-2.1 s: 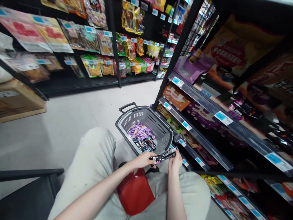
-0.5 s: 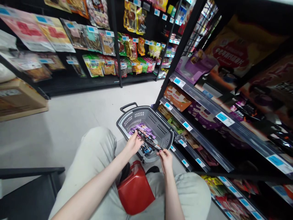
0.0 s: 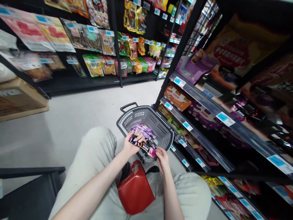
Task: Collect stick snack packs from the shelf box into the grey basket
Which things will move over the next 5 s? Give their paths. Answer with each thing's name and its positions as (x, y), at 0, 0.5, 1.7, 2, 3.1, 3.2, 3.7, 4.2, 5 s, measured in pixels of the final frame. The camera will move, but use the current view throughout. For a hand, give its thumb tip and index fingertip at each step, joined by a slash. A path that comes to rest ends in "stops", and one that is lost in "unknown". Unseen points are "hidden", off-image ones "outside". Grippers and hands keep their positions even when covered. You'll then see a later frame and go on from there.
black and pink stick snack packs: (144, 144) (145, 145) (147, 149) (147, 149) (145, 154) (145, 153) (147, 148) stops
left hand: (136, 131)/(136, 137) (134, 130)/(140, 135) (151, 146)/(151, 142) (150, 143)/(149, 144) (150, 146)/(147, 144) (150, 145)/(148, 143) (149, 140)/(150, 139) (147, 138)/(149, 139) (141, 133)/(142, 134)
right hand: (156, 152)/(157, 148) (159, 150)/(158, 150) (145, 160)/(146, 158) (145, 161)/(146, 158) (143, 168)/(142, 164) (143, 169)/(142, 166) (147, 160)/(148, 162) (148, 161)/(149, 163) (151, 160)/(150, 161)

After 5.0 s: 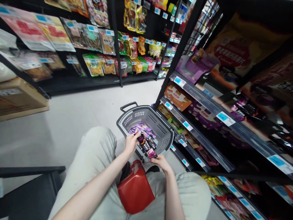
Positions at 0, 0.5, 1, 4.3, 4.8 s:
black and pink stick snack packs: (146, 146) (150, 142) (160, 150) hidden hidden
black and pink stick snack packs: hidden hidden hidden (263, 109) (272, 101)
right hand: (151, 160)/(150, 161) (163, 149)/(161, 152) (174, 150)/(172, 153) (263, 116)/(261, 118) outside

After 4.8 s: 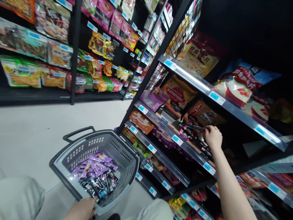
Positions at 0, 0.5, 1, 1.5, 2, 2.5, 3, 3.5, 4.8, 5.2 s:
black and pink stick snack packs: (196, 128) (164, 160) (118, 194) (121, 187) (123, 187) (121, 187) (122, 190) (123, 192) stops
left hand: (91, 212)/(99, 202) (113, 189)/(115, 191) (109, 195)/(108, 192) (111, 196)/(113, 183) (112, 194)/(114, 184) (112, 194)/(114, 184) (111, 201)/(114, 192) (113, 214)/(113, 207) (116, 213)/(121, 198) (117, 206)/(120, 196)
right hand: (206, 128)/(206, 128) (181, 157)/(178, 154) (134, 187)/(136, 179) (135, 186)/(138, 178) (135, 187)/(138, 179) (138, 184)/(139, 180) (137, 184)/(139, 180) (129, 188)/(135, 176) (133, 183)/(134, 180) (132, 183)/(133, 180)

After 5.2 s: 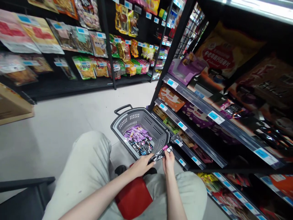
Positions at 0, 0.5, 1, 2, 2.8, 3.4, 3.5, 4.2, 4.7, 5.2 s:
black and pink stick snack packs: (160, 155) (162, 156) (160, 159) (158, 154) (154, 161) (154, 157) (155, 157) (156, 163) (156, 152) (151, 150)
left hand: (155, 162)/(157, 157) (156, 162)/(157, 157) (155, 168)/(154, 164) (154, 171)/(153, 168) (153, 169)/(152, 168) (152, 171)/(152, 168) (152, 172)/(151, 168) (150, 177)/(150, 173) (149, 152)/(146, 154) (146, 144)/(144, 144)
right hand: (166, 150)/(166, 148) (168, 150)/(169, 148) (169, 150)/(167, 148) (155, 154)/(156, 152) (153, 156)/(153, 156) (153, 157)/(153, 155) (154, 155)/(154, 154) (165, 150)/(165, 150) (169, 150)/(170, 150) (161, 152)/(161, 152)

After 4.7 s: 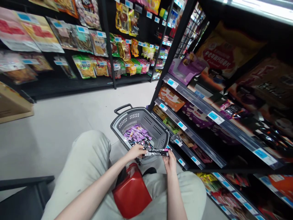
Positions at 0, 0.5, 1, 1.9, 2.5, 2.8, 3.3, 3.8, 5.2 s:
black and pink stick snack packs: (156, 152) (151, 150) (151, 156) (148, 153) (157, 152) (159, 161) (156, 149) stops
left hand: (149, 152)/(145, 154) (146, 144)/(143, 144) (149, 151)/(148, 151) (144, 143)/(145, 139) (148, 155)/(149, 153) (153, 174)/(153, 173) (152, 163)/(152, 162) (152, 163)/(152, 163) (155, 165)/(155, 166)
right hand: (169, 150)/(169, 150) (161, 152)/(160, 152) (155, 161)/(153, 160) (151, 161)/(151, 162) (170, 149)/(170, 149) (167, 149)/(167, 148) (151, 158)/(152, 154) (149, 159)/(151, 155) (150, 154)/(147, 154)

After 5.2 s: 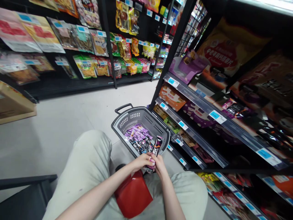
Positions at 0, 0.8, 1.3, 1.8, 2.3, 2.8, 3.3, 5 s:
black and pink stick snack packs: (156, 151) (155, 154) (157, 158) (158, 163) (157, 165) (158, 164) (158, 164) hidden
left hand: (155, 165)/(156, 166) (154, 167)/(154, 168) (151, 180)/(154, 172) (148, 185)/(153, 177) (148, 186)/(152, 178) (150, 185)/(155, 176) (151, 185)/(156, 176) (149, 132)/(149, 132)
right hand: (151, 154)/(148, 154) (151, 156)/(148, 156) (158, 151)/(156, 150) (164, 148)/(162, 148) (166, 148)/(164, 148) (167, 148)/(164, 149) (166, 149)/(164, 149) (167, 149)/(167, 149)

